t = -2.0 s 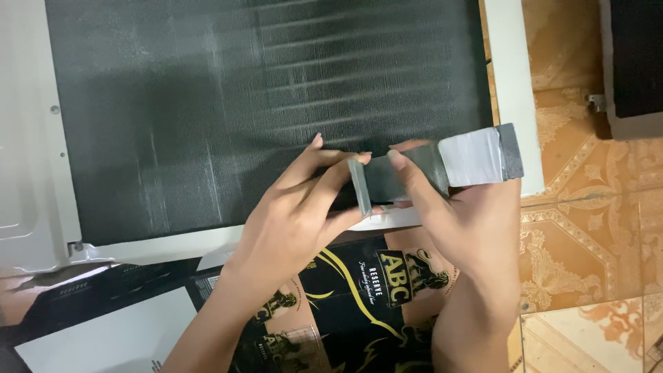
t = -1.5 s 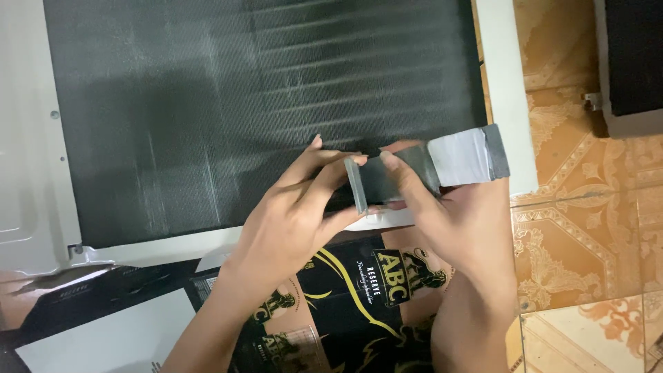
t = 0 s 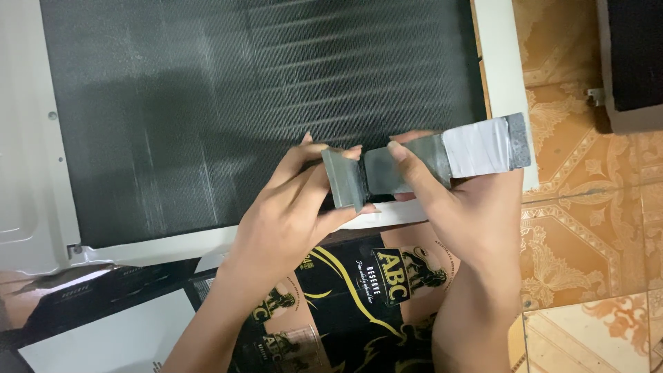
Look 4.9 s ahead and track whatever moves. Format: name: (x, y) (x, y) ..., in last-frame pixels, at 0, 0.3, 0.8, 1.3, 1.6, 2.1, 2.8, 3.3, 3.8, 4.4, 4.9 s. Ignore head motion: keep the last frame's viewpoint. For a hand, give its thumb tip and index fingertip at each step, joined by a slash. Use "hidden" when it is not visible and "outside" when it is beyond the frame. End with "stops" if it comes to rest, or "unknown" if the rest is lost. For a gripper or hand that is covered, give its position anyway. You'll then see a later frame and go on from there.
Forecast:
long metal scraper with white-taped handle: (445, 156) (439, 158) (435, 160) (431, 164) (434, 162) (434, 161) (443, 162) (437, 162) (437, 162) (436, 161) (432, 157)
left hand: (366, 210)/(352, 155) (363, 210)/(354, 155) (369, 213)/(355, 156) (366, 213)/(360, 155) (366, 210)/(354, 169) (361, 209)/(358, 155) (355, 208)/(347, 161) (359, 210)/(351, 153) (362, 209)/(350, 155) (363, 209)/(353, 148) (363, 210)/(353, 145)
right hand: (401, 156)/(405, 145) (398, 160)/(400, 147) (398, 161)/(397, 152) (396, 159)/(395, 149) (395, 158)/(392, 150) (395, 161)/(395, 150) (399, 159)/(403, 150) (398, 163)/(400, 151) (395, 160)/(399, 151) stops

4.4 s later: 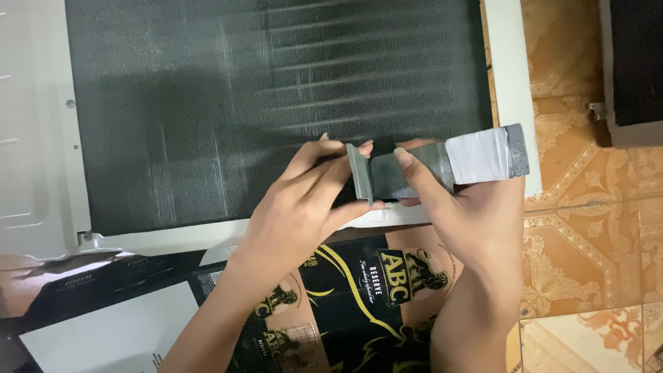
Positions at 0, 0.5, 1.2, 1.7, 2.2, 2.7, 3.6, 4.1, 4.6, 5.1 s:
short gray metal plate: (360, 173) (359, 172) (365, 173) (364, 174) (365, 173) (345, 177) (359, 177) (355, 174) (357, 173) (375, 173)
long metal scraper with white-taped handle: (448, 164) (444, 160) (435, 161) (441, 163) (451, 159) (455, 159) (449, 161) (453, 160) (451, 160) (434, 165)

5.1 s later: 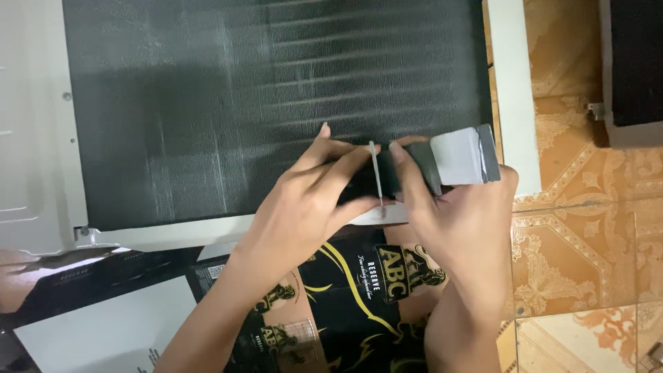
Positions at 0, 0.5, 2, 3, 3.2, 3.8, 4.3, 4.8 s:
short gray metal plate: (376, 171) (376, 171) (360, 167) (369, 166) (373, 167) (371, 169) (361, 173) (350, 178)
long metal scraper with white-taped handle: (435, 163) (444, 163) (449, 161) (443, 159) (433, 160) (442, 159) (480, 163) (513, 142)
left hand: (378, 209)/(368, 151) (377, 205)/(363, 154) (379, 207)/(369, 150) (381, 209)/(368, 148) (378, 206)/(367, 151) (379, 206)/(365, 151) (371, 205)/(365, 153) (378, 208)/(360, 165)
right hand: (402, 154)/(407, 147) (404, 157)/(408, 148) (410, 155)/(415, 150) (406, 157)/(409, 148) (398, 155)/(400, 145) (401, 156)/(406, 143) (432, 150)/(440, 140) (468, 128)/(480, 128)

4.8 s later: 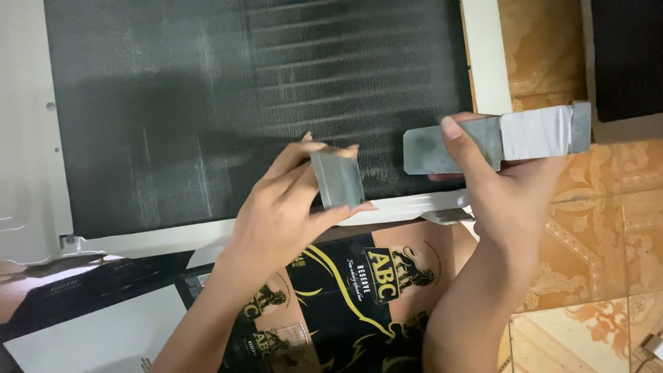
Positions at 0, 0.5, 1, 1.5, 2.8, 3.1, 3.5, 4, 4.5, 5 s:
short gray metal plate: (338, 179) (337, 182) (336, 182) (352, 198) (340, 177) (347, 182) (338, 176) (328, 173) (337, 182) (347, 173)
long metal scraper with white-taped handle: (497, 140) (494, 138) (491, 139) (491, 150) (471, 157) (462, 156) (459, 154) (463, 155) (454, 157) (448, 158)
left hand: (367, 208)/(347, 166) (366, 207)/(349, 154) (365, 206)/(347, 160) (375, 212)/(367, 171) (371, 201)/(355, 150) (371, 201)/(357, 146) (369, 203)/(351, 157) (364, 207)/(347, 154) (370, 211)/(354, 155) (369, 208)/(354, 155)
right hand: (454, 127)/(465, 126) (446, 134)/(463, 117) (436, 147)/(460, 119) (442, 163)/(453, 140) (418, 168)/(431, 143) (413, 174)/(424, 143) (411, 172)/(421, 143) (415, 170)/(423, 141) (405, 182)/(415, 144) (401, 182)/(410, 147)

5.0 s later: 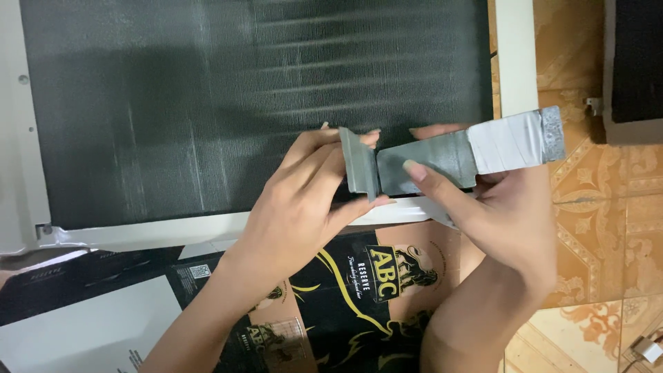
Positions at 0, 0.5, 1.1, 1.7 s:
right hand: (416, 176)/(428, 138) (418, 174)/(432, 163) (420, 173)/(437, 165) (418, 170)/(426, 159)

